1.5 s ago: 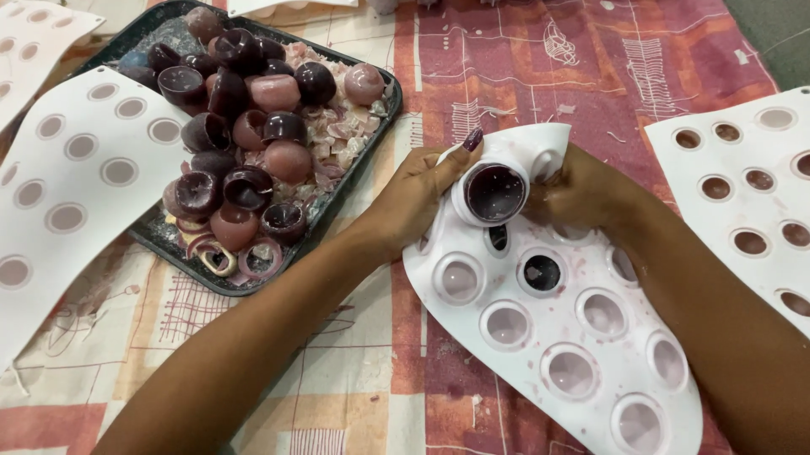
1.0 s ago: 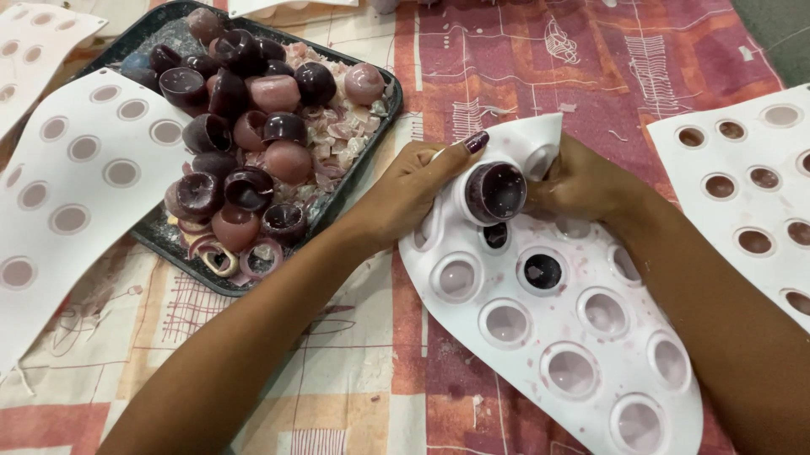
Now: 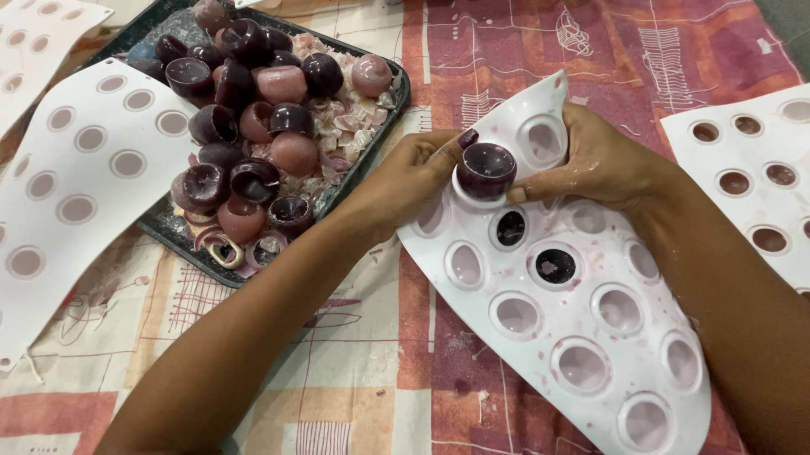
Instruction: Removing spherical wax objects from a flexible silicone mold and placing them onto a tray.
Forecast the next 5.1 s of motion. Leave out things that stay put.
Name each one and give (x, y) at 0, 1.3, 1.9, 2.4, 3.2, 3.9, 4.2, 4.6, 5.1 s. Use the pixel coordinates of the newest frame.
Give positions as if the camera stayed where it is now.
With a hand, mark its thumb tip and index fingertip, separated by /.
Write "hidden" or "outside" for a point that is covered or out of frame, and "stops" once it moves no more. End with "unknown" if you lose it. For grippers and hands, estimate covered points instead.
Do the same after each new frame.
white silicone sphere mold: (557, 276) (559, 272) (553, 271) (558, 270) (558, 271) (573, 275) (582, 267) (584, 274) (565, 271)
dark purple wax ball: (486, 168) (150, 41) (165, 37) stops
dark purple wax ball: (554, 265) (561, 268) (554, 267) (560, 264) (559, 267) (571, 259) (577, 238) (569, 232) (559, 225)
dark purple wax ball: (510, 227) (513, 226) (505, 224) (507, 220) (506, 221) (516, 201) (521, 192) hidden hidden
left hand: (469, 139)/(492, 149) (148, 29)/(175, 51) (472, 166)/(459, 117) (479, 178)/(468, 128) (473, 185)/(465, 147) (484, 316)/(562, 263) (511, 286)/(550, 255) (534, 265)/(536, 214) (506, 297)/(558, 194)
right hand: (521, 195)/(505, 151) (508, 181)/(503, 158) (514, 182)/(504, 135) (488, 172)/(500, 123) (502, 189)/(509, 117) (610, 302)/(591, 250) (646, 283)/(586, 240) (642, 352)/(583, 233) (582, 277)/(573, 237)

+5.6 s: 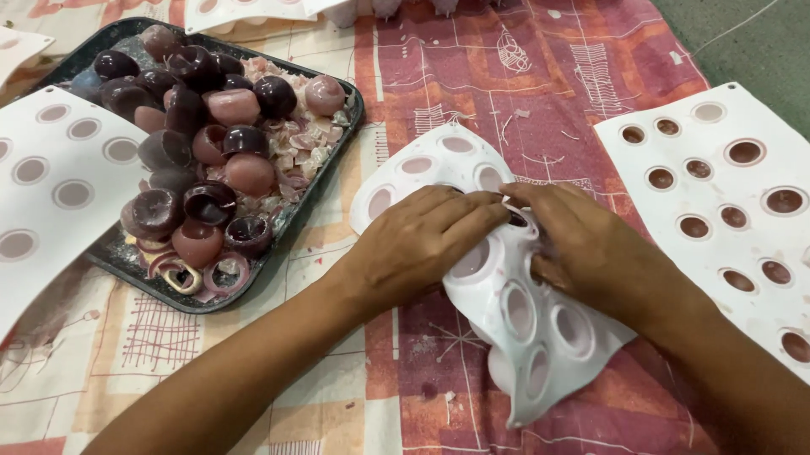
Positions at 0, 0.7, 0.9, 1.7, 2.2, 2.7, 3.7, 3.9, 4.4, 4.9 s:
white silicone sphere mold: (513, 265) (502, 257) (498, 257) (474, 276) (482, 260) (497, 274) stops
dark purple wax ball: (515, 217) (513, 186) (509, 188) (460, 178) (143, 111) (159, 112) stops
dark purple wax ball: hidden hidden hidden (441, 240) (446, 223) (444, 220) (439, 214) (440, 224) (457, 230) (458, 226)
left hand: (475, 238)/(504, 210) (483, 221)/(492, 153) (438, 270)/(497, 157) (452, 160)/(470, 198) (143, 87)/(114, 74) (434, 305)/(490, 180) (428, 232)/(401, 133) (413, 196)/(355, 173) (433, 164)/(424, 104) (433, 249)/(438, 212)
right hand: (531, 262)/(511, 188) (544, 227)/(539, 193) (542, 226)/(537, 196) (528, 247)/(510, 218) (535, 255)/(529, 212) (521, 263)/(557, 170) (529, 213)/(509, 187) (459, 220)/(489, 139) (476, 245)/(463, 189) (474, 229)/(462, 193)

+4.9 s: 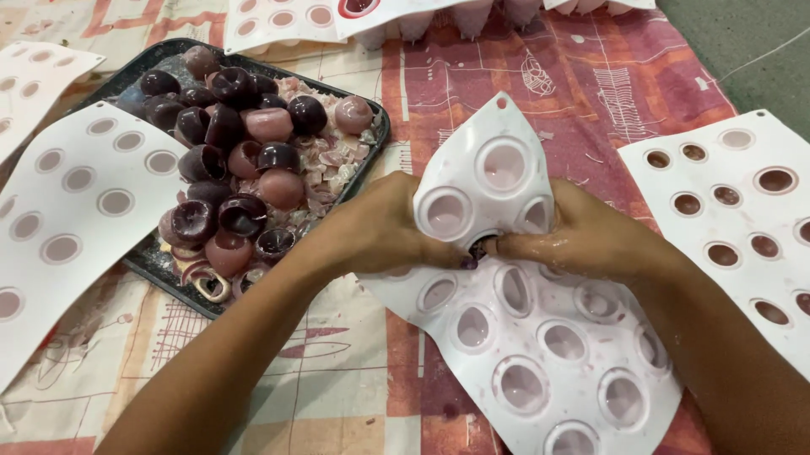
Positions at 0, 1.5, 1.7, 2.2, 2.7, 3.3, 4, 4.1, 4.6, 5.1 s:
dark purple wax ball: (482, 246) (488, 243) (487, 240) (481, 242) (479, 244) (482, 250) (485, 255) (483, 256) (491, 232) (492, 231)
left hand: (457, 269)/(462, 231) (473, 210)/(463, 198) (455, 208)/(469, 192) (454, 204)/(466, 187) (455, 205)/(473, 182) (459, 213)/(468, 188) (470, 219)/(472, 188) (472, 218)/(473, 183) (476, 213)/(494, 144) (493, 273)/(507, 203)
right hand: (498, 250)/(485, 213) (511, 269)/(493, 230) (511, 270)/(493, 236) (509, 273)/(491, 247) (504, 276)/(488, 258) (502, 278)/(487, 261) (509, 281)/(491, 268) (509, 281)/(489, 268) (504, 272)/(497, 233) (502, 272)/(480, 219)

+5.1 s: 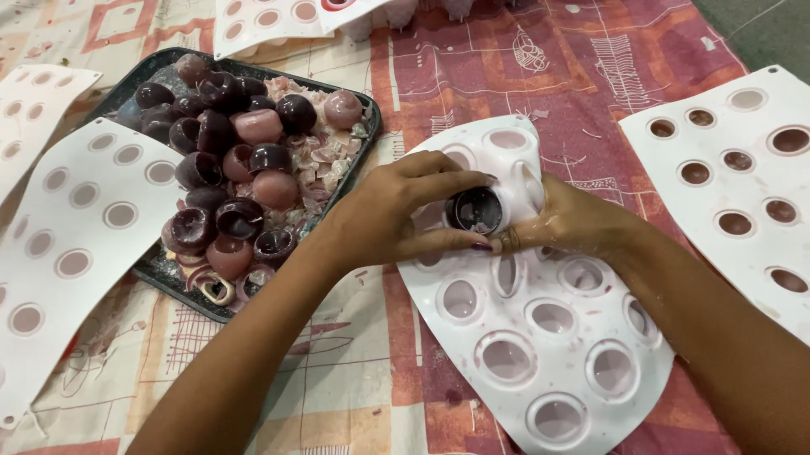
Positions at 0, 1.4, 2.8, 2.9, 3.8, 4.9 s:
white silicone sphere mold: (519, 281) (500, 273) (514, 274) (517, 274) (510, 272) (519, 230)
dark purple wax ball: (475, 210) (139, 106) (146, 129) stops
left hand: (478, 251)/(486, 180) (154, 104)/(132, 89) (455, 221)/(415, 173) (456, 218)/(410, 172) (397, 157)/(406, 156) (420, 230)/(421, 190)
right hand: (493, 251)/(469, 201) (473, 228)/(470, 214) (496, 221)/(488, 175) (499, 221)/(490, 173) (657, 265)/(651, 264) (627, 239)/(631, 193)

